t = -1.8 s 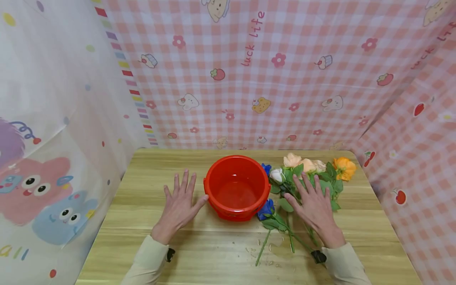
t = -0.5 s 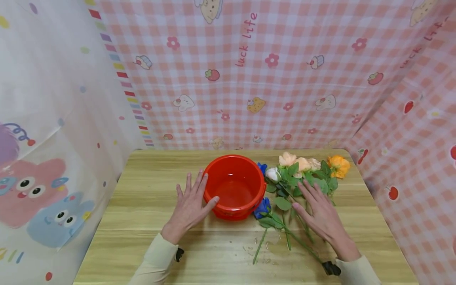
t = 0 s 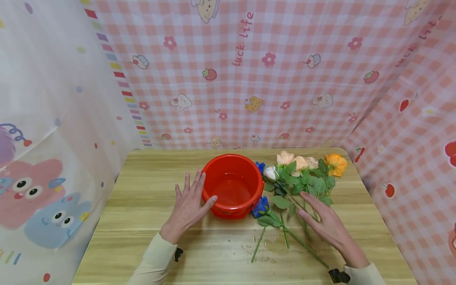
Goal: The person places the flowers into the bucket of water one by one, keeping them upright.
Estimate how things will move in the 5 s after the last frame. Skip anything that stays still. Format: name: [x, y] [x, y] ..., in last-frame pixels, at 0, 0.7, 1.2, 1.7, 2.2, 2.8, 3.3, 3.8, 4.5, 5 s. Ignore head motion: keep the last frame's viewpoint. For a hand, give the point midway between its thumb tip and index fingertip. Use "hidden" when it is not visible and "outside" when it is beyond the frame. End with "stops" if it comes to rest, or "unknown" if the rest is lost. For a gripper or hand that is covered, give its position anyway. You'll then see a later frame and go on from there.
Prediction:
blue rose: [261, 207] [261, 207] [261, 207] [261, 208] [259, 211] [269, 193] [286, 170] [292, 147] [295, 121] [278, 114]
right hand: [295, 199] [293, 222] [288, 228] [287, 232] [290, 232] [300, 220] [307, 205] [301, 186] [279, 168] [260, 162]

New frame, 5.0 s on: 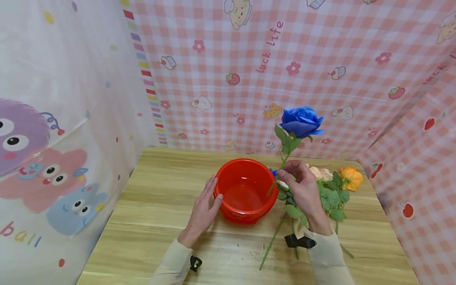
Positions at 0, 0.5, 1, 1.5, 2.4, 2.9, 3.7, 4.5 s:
blue rose: [301, 123] [278, 134] [258, 136] [242, 137] [229, 140] [231, 149] [236, 149] [236, 149]
right hand: [278, 169] [255, 170] [246, 173] [239, 176] [234, 180] [236, 176] [267, 172] [299, 183]

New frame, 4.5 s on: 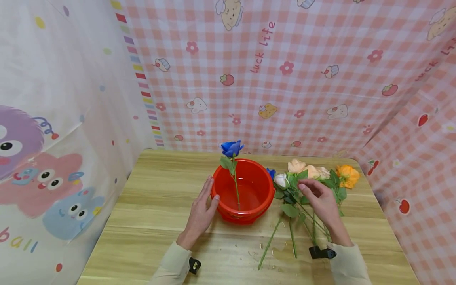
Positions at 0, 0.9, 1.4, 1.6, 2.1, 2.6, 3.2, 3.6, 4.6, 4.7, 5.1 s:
white rose: [281, 180] [281, 180] [281, 180] [281, 180] [281, 180] [282, 181] [291, 174] [297, 166] [309, 142] [310, 140] [308, 132]
right hand: [295, 181] [309, 195] [306, 204] [306, 207] [305, 212] [305, 214] [308, 211] [310, 206] [307, 188] [306, 187] [300, 181]

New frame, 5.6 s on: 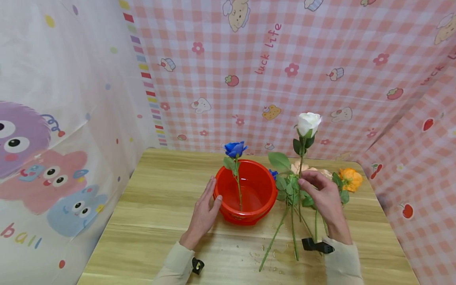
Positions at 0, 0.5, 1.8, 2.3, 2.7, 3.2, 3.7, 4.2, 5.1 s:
white rose: [309, 124] [307, 111] [289, 116] [281, 125] [269, 126] [261, 130] [259, 132] [261, 137] [261, 137]
right hand: [295, 175] [288, 167] [263, 161] [257, 164] [252, 165] [246, 170] [243, 172] [245, 171] [278, 171]

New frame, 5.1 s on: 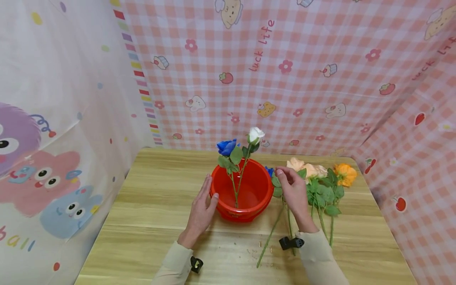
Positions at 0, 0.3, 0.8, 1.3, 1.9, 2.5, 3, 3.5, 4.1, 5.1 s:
peach rose: [295, 165] [295, 165] [295, 165] [295, 165] [295, 165] [295, 165] [298, 164] [302, 155] [310, 139] [305, 112]
right hand: [273, 168] [283, 172] [290, 179] [291, 187] [289, 198] [285, 202] [285, 202] [288, 196] [292, 187] [287, 173]

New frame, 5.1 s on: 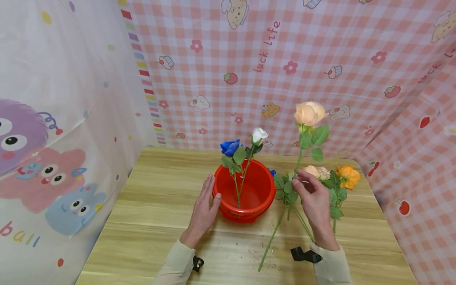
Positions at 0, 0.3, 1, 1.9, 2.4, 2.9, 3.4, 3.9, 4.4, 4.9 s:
peach rose: [310, 114] [309, 106] [301, 91] [274, 104] [261, 120] [254, 123] [247, 125] [245, 127] [243, 128] [244, 131]
right hand: [290, 174] [288, 170] [278, 160] [259, 164] [251, 172] [246, 174] [241, 175] stops

